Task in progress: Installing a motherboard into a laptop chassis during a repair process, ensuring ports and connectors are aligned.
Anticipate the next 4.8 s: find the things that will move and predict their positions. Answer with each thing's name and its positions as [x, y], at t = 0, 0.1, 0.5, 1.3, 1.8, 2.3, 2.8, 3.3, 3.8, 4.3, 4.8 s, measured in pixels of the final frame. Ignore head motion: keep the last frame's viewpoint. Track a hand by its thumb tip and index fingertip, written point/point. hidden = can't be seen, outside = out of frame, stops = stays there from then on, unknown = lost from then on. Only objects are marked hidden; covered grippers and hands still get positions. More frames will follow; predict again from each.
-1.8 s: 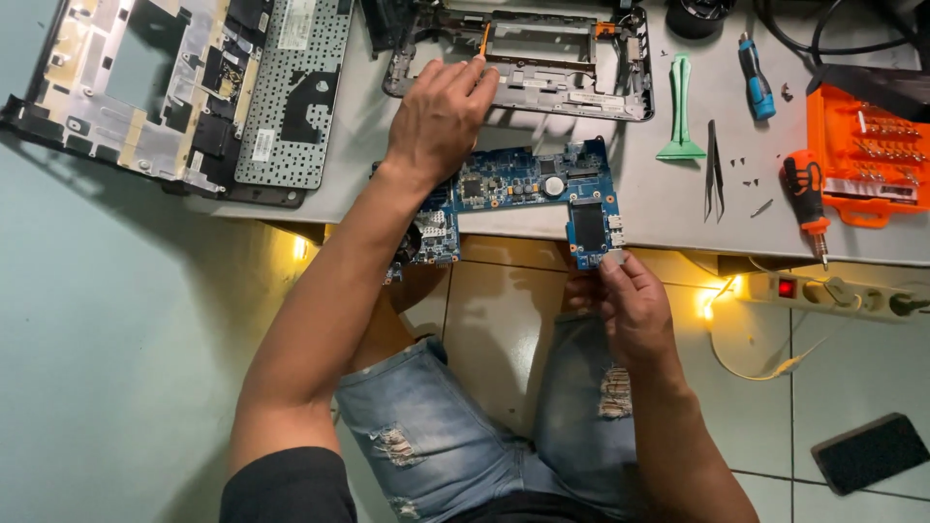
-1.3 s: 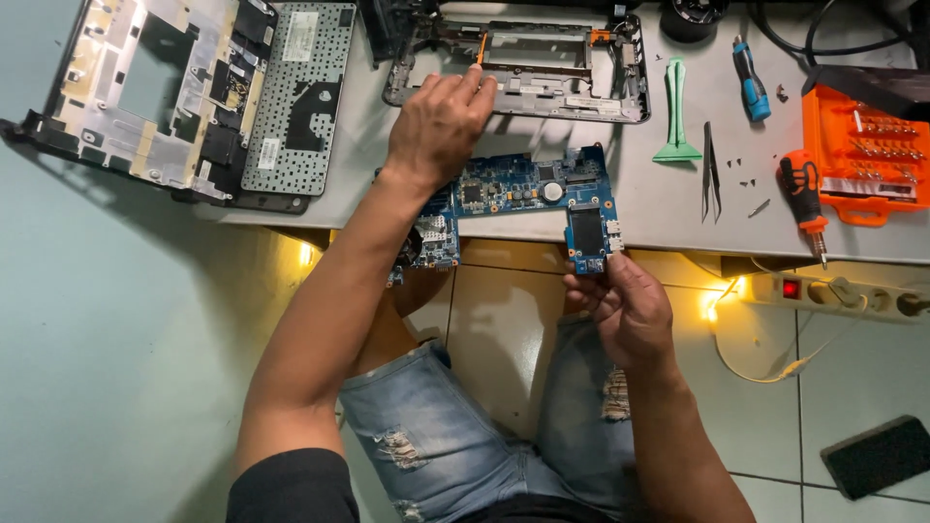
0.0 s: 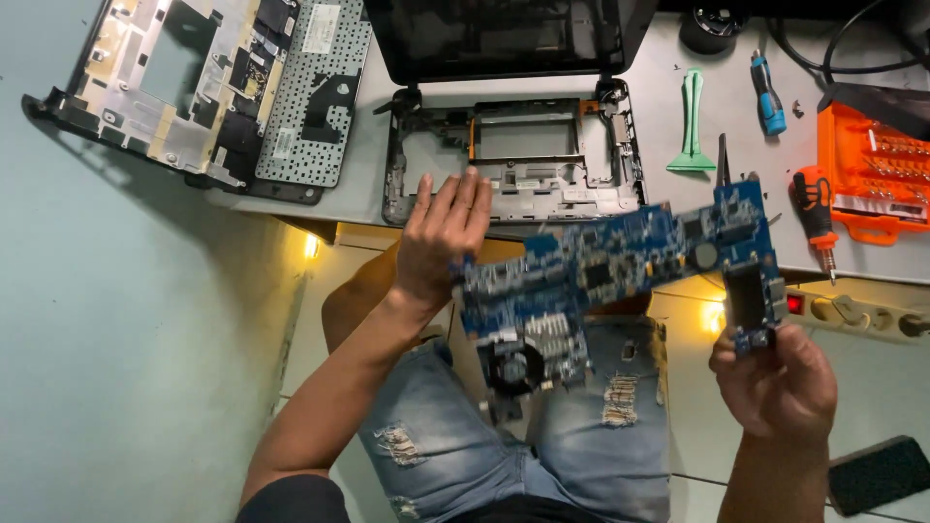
blue laptop motherboard with fan: [618, 270] [608, 207] [548, 121] [532, 143] [513, 139] [515, 138] [512, 140] [514, 138] [516, 112] [540, 89] [516, 48]
left hand: [488, 206]/[486, 182] [483, 222]/[493, 194] [485, 235]/[436, 211] [431, 244]/[401, 222] [422, 233]/[405, 217] [427, 234]/[404, 221] [424, 233]/[404, 219] [434, 231]/[399, 213] [408, 188]/[402, 149] [399, 86]/[400, 68] [356, 35]/[351, 7]
right hand: [792, 335]/[760, 332] [787, 283]/[743, 260] [708, 188]/[664, 186] [680, 196]/[648, 197] [676, 196]/[645, 193] [676, 202]/[655, 209] [674, 197]/[647, 200] [677, 198]/[647, 201] [685, 157]/[652, 163] [716, 95]/[668, 116] [707, 67]/[729, 18]

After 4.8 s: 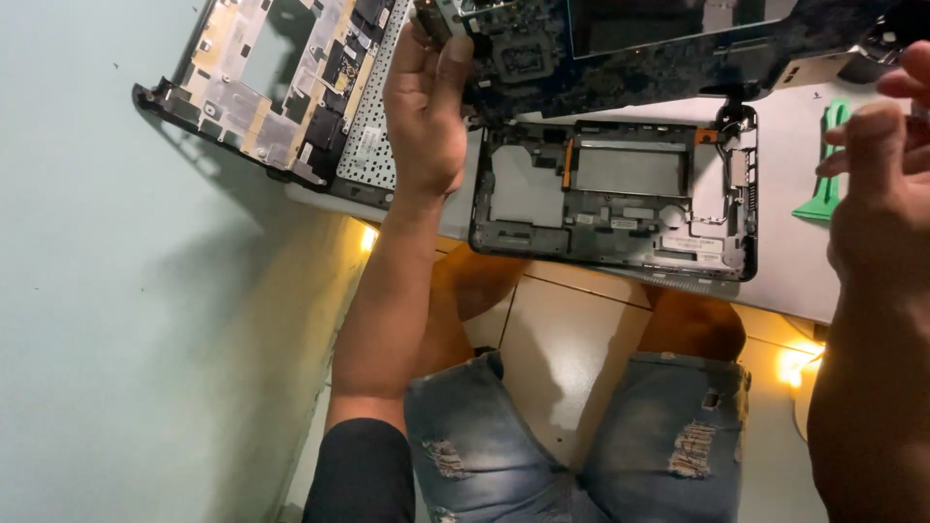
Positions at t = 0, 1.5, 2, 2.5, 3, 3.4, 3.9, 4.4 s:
blue laptop motherboard with fan: [639, 76] [646, 69] [647, 73] [657, 69] [648, 92] [626, 149] [621, 165] [621, 170]
left hand: [464, 49]/[462, 18] [456, 41]/[465, 27] [469, 47]/[467, 7] [490, 58]/[478, 10] [498, 94]/[495, 73] [479, 212]/[490, 182] [488, 206]/[503, 199] [494, 205]/[502, 194]
right hand: [873, 116]/[908, 58] [820, 92]/[800, 97] [815, 97]/[789, 102] [823, 98]/[808, 89] [864, 113]/[828, 76] [818, 131]/[798, 103] [748, 139]/[724, 131] [749, 157]/[733, 132]

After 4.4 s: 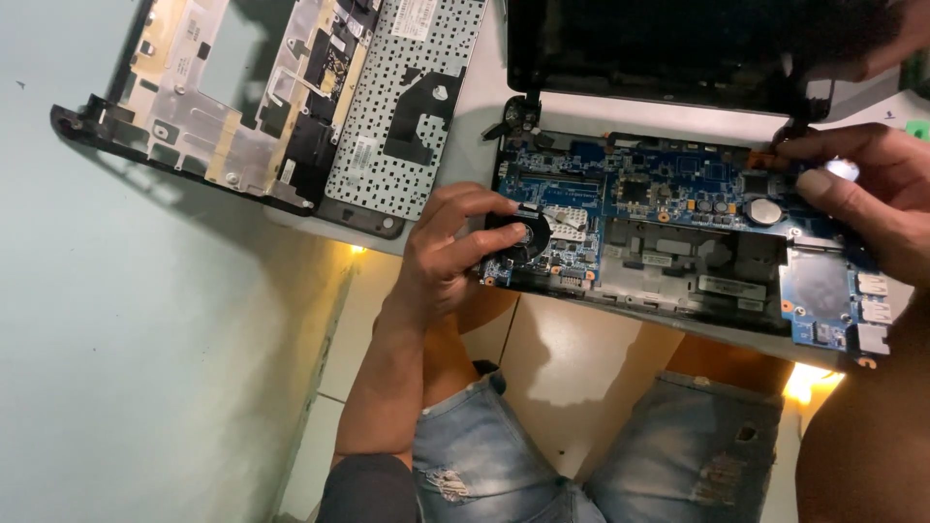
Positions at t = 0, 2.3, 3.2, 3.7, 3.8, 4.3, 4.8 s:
blue laptop motherboard with fan: [661, 196] [656, 200] [645, 185] stops
left hand: [511, 235]/[522, 226] [510, 256]/[499, 226] [471, 213]/[495, 183] [478, 227]/[495, 181] [475, 228]/[497, 182] [494, 230]/[494, 189] [517, 302]/[480, 203]

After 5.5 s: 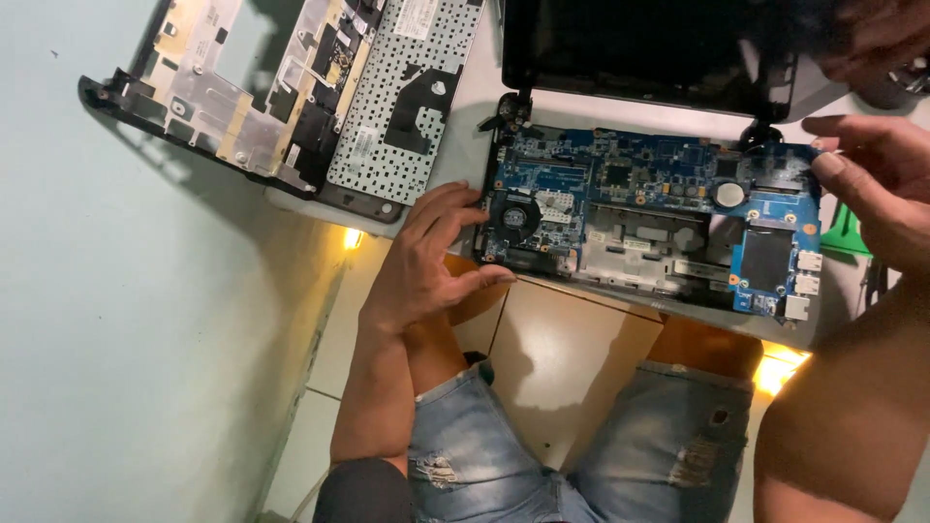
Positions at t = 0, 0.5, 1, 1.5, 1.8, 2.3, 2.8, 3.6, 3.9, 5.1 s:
blue laptop motherboard with fan: [639, 180] [641, 175] [649, 189] [699, 181] [752, 203] [819, 343] outside [662, 405] [672, 356] [627, 274]
left hand: [512, 280]/[486, 222] [507, 276]/[486, 231] [504, 275]/[477, 230] [503, 285]/[475, 219] [491, 274]/[470, 213] [570, 457]/[558, 365] outside [777, 488]/[623, 340] [608, 355]/[587, 328] [572, 297]/[579, 290]
right hand: [825, 165]/[816, 128] [799, 188]/[811, 148] [836, 164]/[861, 161] [916, 169]/outside outside outside outside [665, 522]/[692, 517] [817, 443]/[811, 422] [786, 240]/[787, 215]

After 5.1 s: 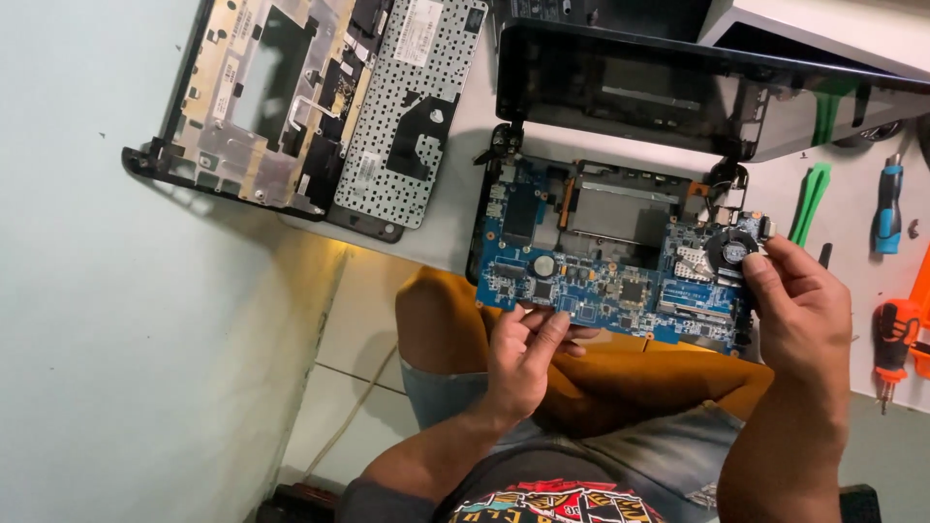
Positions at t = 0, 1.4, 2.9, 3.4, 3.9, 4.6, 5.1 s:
blue laptop motherboard with fan: [613, 288] [615, 302] [693, 162] [732, 207] [623, 285] [612, 266] [616, 266]
left hand: [563, 315]/[569, 305] [493, 326]/[492, 304] [514, 195]/[444, 246] [505, 277]/[492, 265] [496, 313]/[493, 269] [495, 296]/[473, 242] [501, 293]/[481, 246]
right hand: [755, 262]/[760, 236] [774, 272]/[771, 252] [859, 183]/[831, 189] [917, 223]/[841, 199] [762, 282]/[757, 253] [747, 263]/[751, 240] [756, 258]/[766, 230]

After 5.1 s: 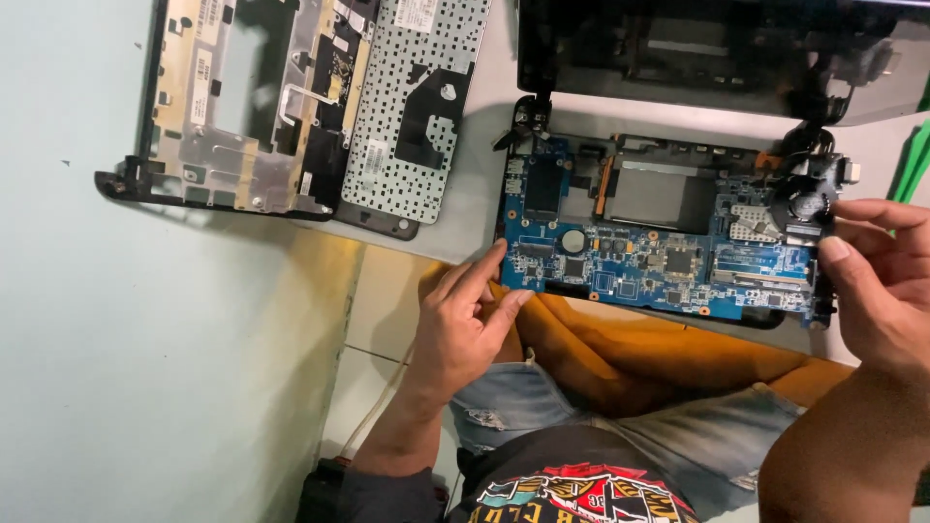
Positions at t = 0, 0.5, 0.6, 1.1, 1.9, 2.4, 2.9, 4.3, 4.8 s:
blue laptop motherboard with fan: [658, 260] [660, 261] [659, 259] [662, 262] [643, 270] [648, 269] [659, 276] [707, 371] [646, 343]
left hand: [526, 295]/[502, 243] [531, 297]/[511, 265] [528, 297]/[493, 261] [521, 300]/[489, 262] [509, 298]/[486, 265] [506, 295]/[490, 267] [519, 309]/[498, 280] [535, 335]/[547, 314] [503, 354]/[495, 316]
right hand: [832, 244]/[846, 209] [830, 239]/[854, 188] [825, 239]/[858, 188] [819, 236]/[853, 191] [780, 248]/[834, 208] [803, 246]/[819, 217] [827, 256]/[838, 219] outside [843, 335]/[847, 276]

